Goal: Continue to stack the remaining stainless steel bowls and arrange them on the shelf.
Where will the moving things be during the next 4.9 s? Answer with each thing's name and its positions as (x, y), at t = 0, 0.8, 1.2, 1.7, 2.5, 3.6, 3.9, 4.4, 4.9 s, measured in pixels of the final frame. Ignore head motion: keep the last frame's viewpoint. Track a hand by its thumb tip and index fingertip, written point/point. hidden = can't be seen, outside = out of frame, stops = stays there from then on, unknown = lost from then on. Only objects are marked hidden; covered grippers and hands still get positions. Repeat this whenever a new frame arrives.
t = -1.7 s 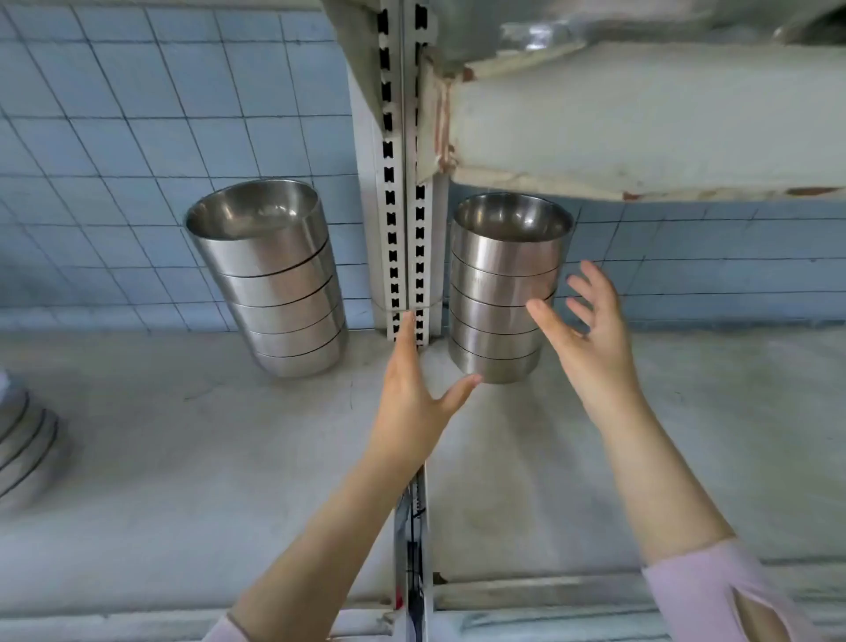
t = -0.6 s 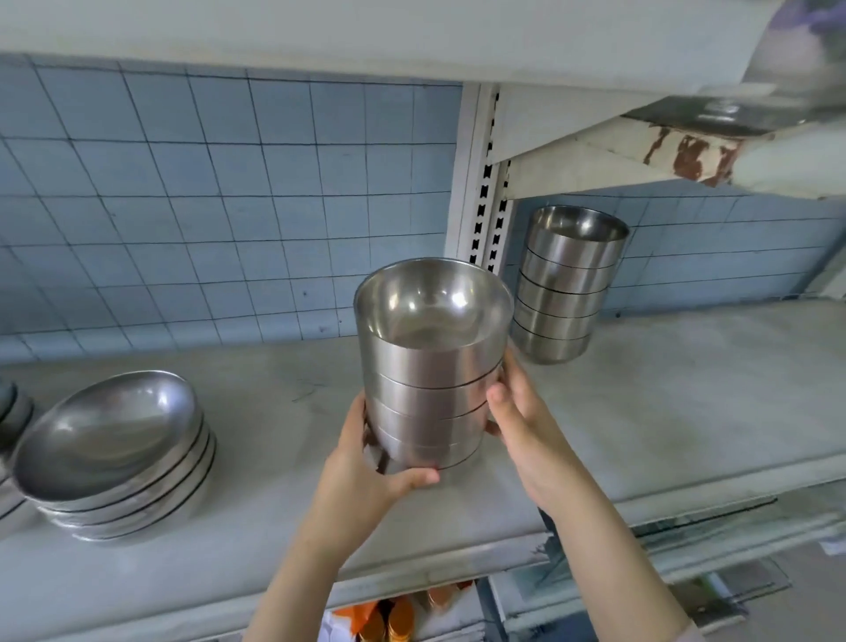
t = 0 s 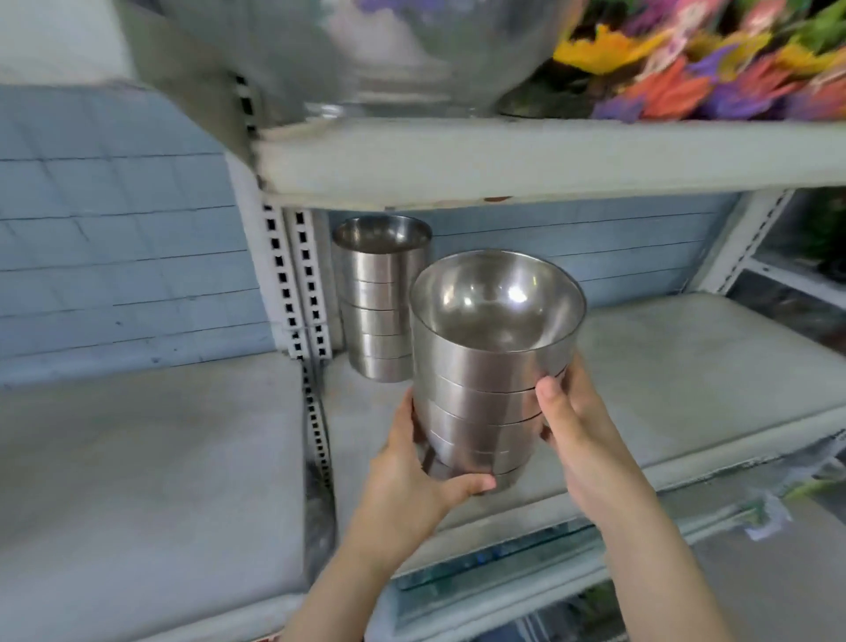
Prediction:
tall stack of straight-sided steel bowls: (489, 368) (571, 334) (539, 298) (514, 278) (511, 284) stops
left hand: (498, 485)/(431, 384) (593, 430)/(509, 368) (555, 370)/(493, 328) (535, 340)/(468, 311) (513, 360)/(452, 329) unknown
right hand: (536, 381)/(526, 323) (592, 385)/(597, 307) (554, 317)/(563, 269) (522, 295)/(534, 250) (556, 284)/(576, 256) outside unknown

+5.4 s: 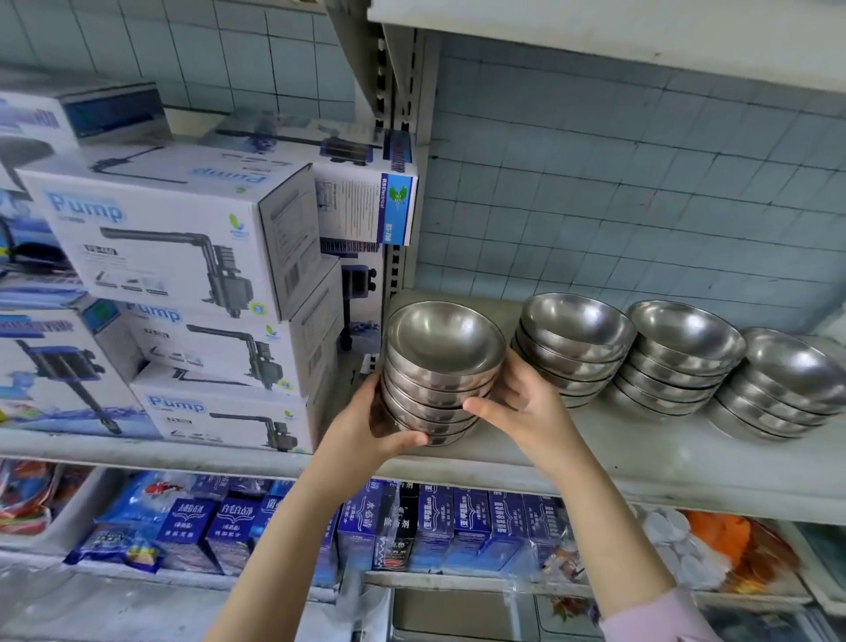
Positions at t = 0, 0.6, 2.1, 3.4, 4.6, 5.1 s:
stack of shallow steel bowls: (442, 372) (752, 423) outside outside hidden hidden
left hand: (435, 440)/(395, 366) (721, 522)/(648, 381) outside outside outside (748, 581)/(700, 540)
right hand: (461, 410)/(475, 353) outside outside outside outside (804, 444)/(770, 382)

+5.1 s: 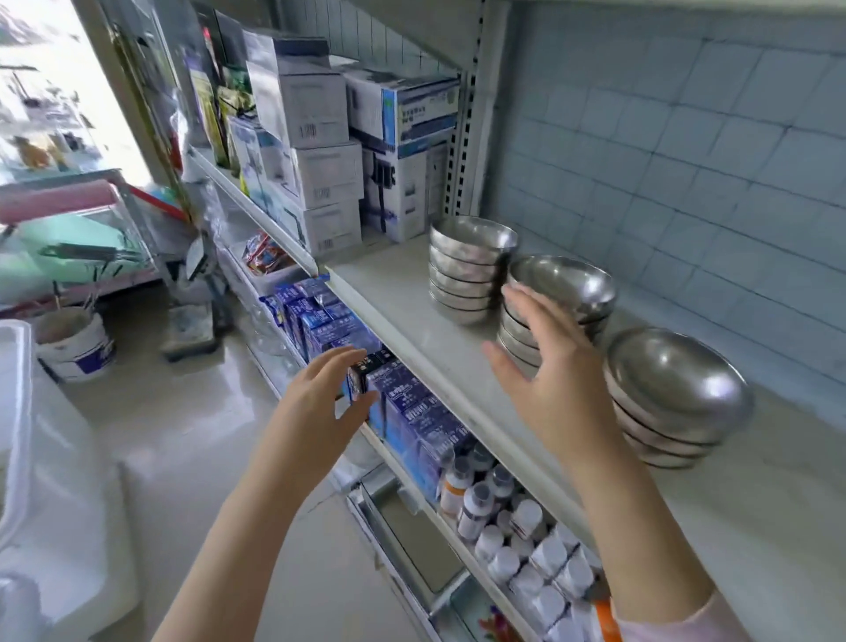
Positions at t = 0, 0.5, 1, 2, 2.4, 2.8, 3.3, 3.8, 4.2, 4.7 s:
stack of shallow steel bowls: (469, 269) (468, 264) (435, 262) (430, 262) (573, 487) hidden hidden hidden hidden hidden
left hand: (376, 394)/(368, 349) (449, 301)/(436, 262) (404, 308)/(430, 270) (374, 299)/(426, 252) (456, 525)/(555, 444) outside unknown
right hand: (486, 342)/(503, 287) (448, 281)/(479, 235) (407, 274)/(478, 258) (403, 296)/(483, 277) (519, 584)/(681, 557) unknown

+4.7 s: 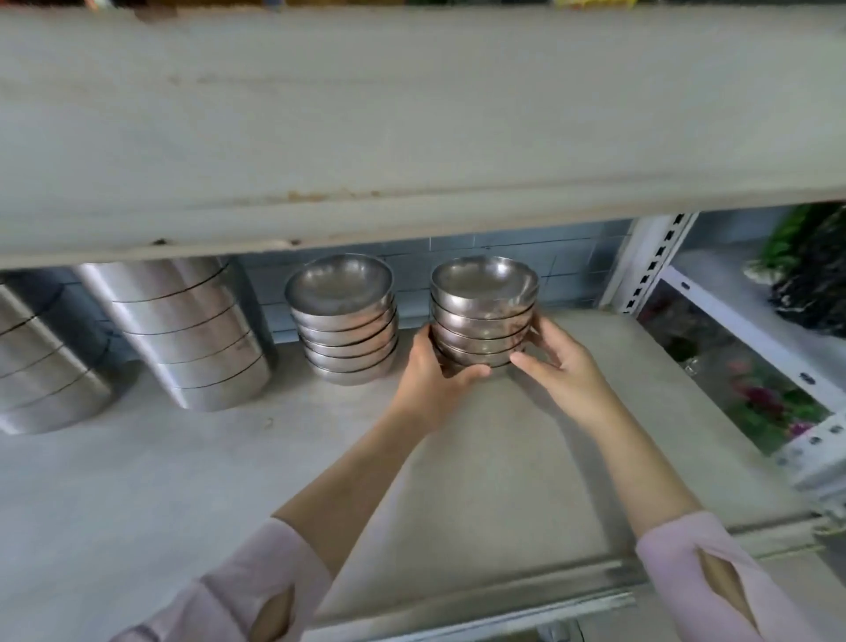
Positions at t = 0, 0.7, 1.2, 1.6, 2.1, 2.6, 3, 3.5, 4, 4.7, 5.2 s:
left hand: (485, 373)/(442, 329) (467, 379)/(428, 339) outside unknown
right hand: (512, 358)/(520, 309) (510, 345)/(529, 307) (24, 591)/(34, 515) outside unknown

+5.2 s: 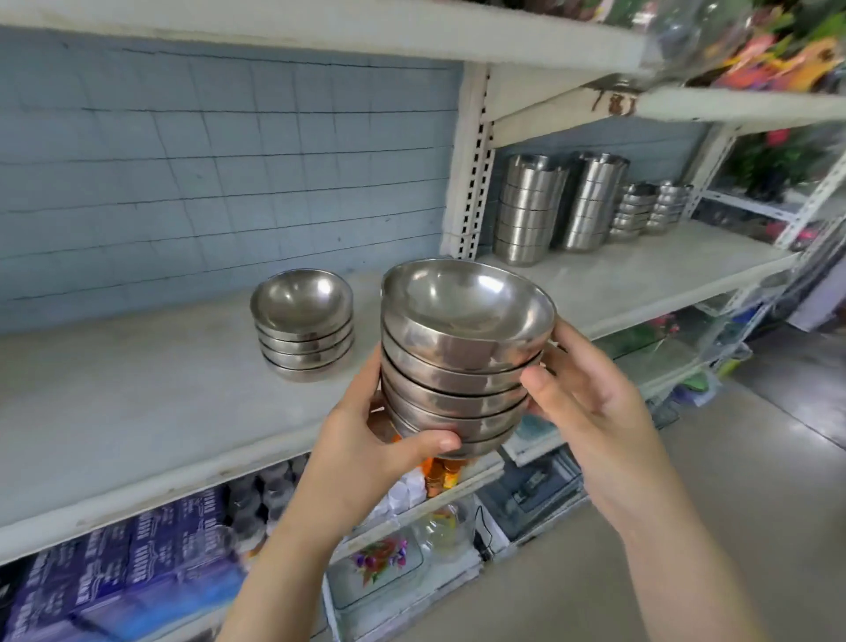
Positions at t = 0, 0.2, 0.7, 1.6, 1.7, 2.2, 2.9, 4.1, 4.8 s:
stack of shallow steel bowls: (461, 356) (618, 368) (702, 302) (773, 233) (767, 229) (748, 222) (712, 201) (701, 202) (701, 202)
left hand: (458, 441)/(420, 354) (612, 448)/(557, 362) (708, 351)/(667, 299) (776, 266)/(748, 238) (779, 258)/(740, 234) (755, 248)/(728, 225) (730, 216)/(690, 210) (745, 241)/(732, 232) (821, 420)/(827, 396)
right hand: (526, 379)/(527, 306) (696, 387)/(684, 322) (756, 314)/(741, 287) (795, 252)/(789, 227) (786, 249)/(782, 223) (768, 235)/(758, 216) (732, 206)/(719, 197) (761, 223)/(750, 211) (740, 308)/(716, 278)

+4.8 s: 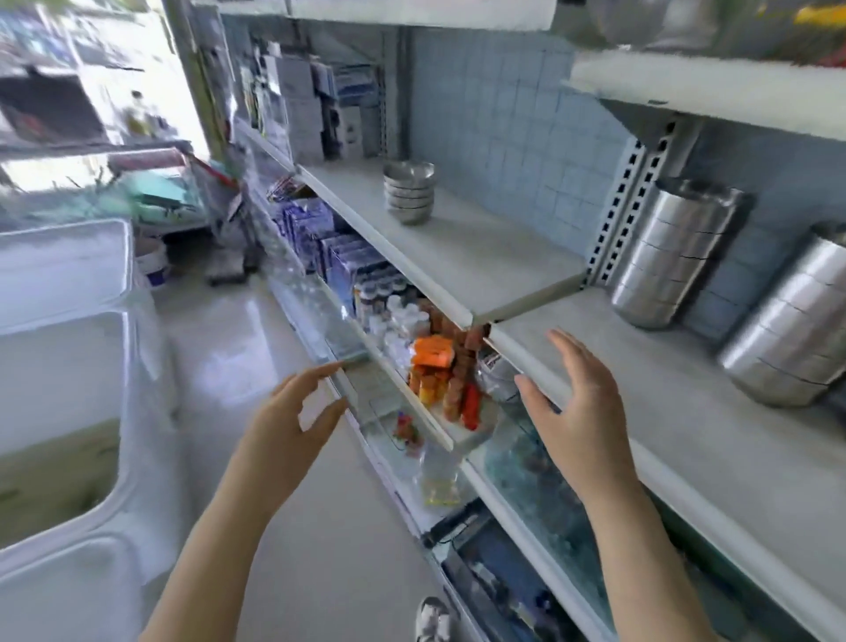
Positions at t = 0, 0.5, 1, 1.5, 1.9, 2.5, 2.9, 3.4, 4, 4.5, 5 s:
shorter stack of shallow steel bowls: (408, 192) (408, 192) (408, 192) (409, 190) (411, 192) (445, 199) (524, 292) (752, 440) outside outside outside
left hand: (345, 406)/(347, 369) (337, 264)/(331, 240) (383, 196)/(372, 179) (388, 187)/(390, 176) (389, 204)/(391, 177) (406, 199)/(431, 169) (469, 291)/(518, 242) (673, 434)/(741, 361) outside outside outside
right hand: (519, 379)/(544, 330) (438, 220)/(449, 195) (406, 178)/(436, 162) (401, 182)/(431, 169) (398, 188)/(425, 177) (426, 202)/(463, 177) (494, 293)/(563, 267) (719, 447)/outside outside outside outside

